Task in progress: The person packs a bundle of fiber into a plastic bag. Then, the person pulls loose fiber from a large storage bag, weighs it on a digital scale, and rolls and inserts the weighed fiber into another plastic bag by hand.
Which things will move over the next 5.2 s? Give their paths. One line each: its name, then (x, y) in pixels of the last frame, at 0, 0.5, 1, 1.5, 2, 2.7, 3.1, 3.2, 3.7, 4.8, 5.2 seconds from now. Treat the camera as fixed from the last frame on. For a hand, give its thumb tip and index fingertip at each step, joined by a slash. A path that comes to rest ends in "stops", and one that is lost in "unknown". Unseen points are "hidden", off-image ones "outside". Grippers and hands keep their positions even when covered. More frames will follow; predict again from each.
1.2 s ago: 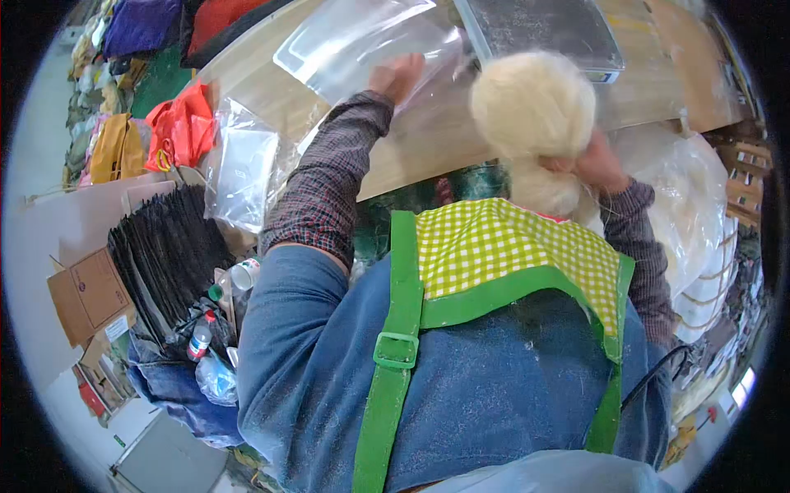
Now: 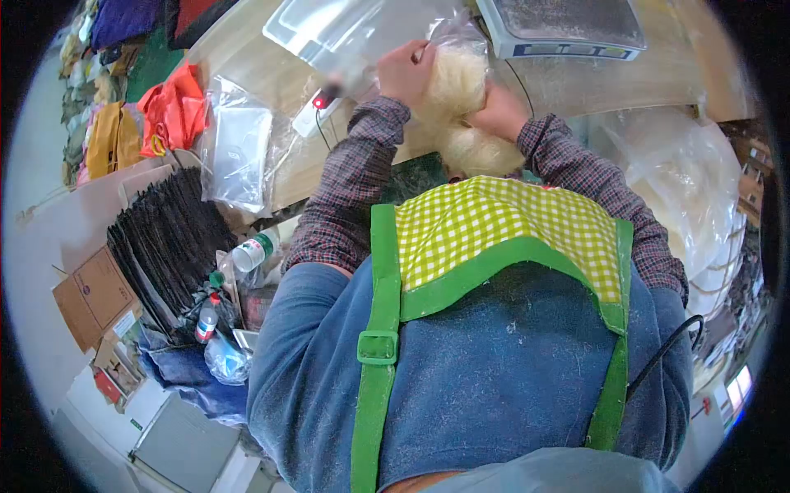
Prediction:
cream fiber bundle: (467, 111) (462, 111) (476, 104) (527, 147) (507, 168) (483, 139) (459, 115) (460, 108) (457, 111) (400, 182) (476, 165)
clear plastic bag: (447, 52) (429, 47) (432, 55) (513, 99) (498, 144) (483, 139) (460, 117) (462, 112) (460, 116) (407, 184) (472, 158)
left hand: (433, 50)/(428, 44) (424, 95)/(421, 85) (437, 99)/(430, 98) (508, 167)/(500, 147) (484, 205)/(474, 202) (451, 148)/(426, 142) (439, 129)/(417, 124) (436, 126)/(416, 122) (439, 141)/(419, 129) (452, 184)/(455, 189) (448, 161)/(441, 179)
right hand: (469, 117)/(468, 91) (460, 114)/(459, 93) (475, 102)/(467, 83) (567, 133)/(576, 105) (572, 176)/(563, 166) (507, 139)/(506, 118) (496, 124)/(505, 123) (497, 123)/(508, 111) (486, 150)/(465, 134) (457, 143)/(447, 135) (490, 161)/(476, 143)

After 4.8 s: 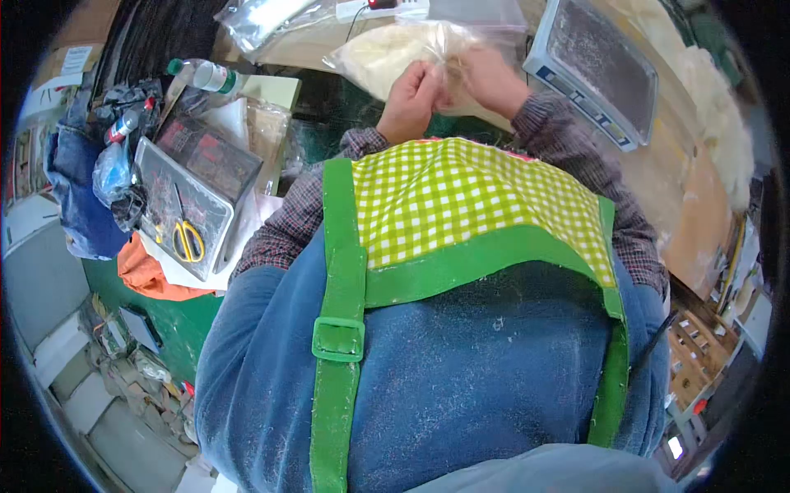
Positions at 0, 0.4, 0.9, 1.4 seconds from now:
cream fiber bundle: (401, 59) (472, 78) (469, 59) (473, 80)
clear plastic bag: (405, 64) (473, 70) (468, 65) (472, 92)
left hand: (445, 75)/(443, 82) (451, 66)/(435, 75) (461, 96)/(443, 105) (452, 90)/(435, 99)
right hand: (463, 70)/(458, 63) (487, 74)/(485, 58) (447, 84)/(443, 75) (521, 110)/(526, 98)

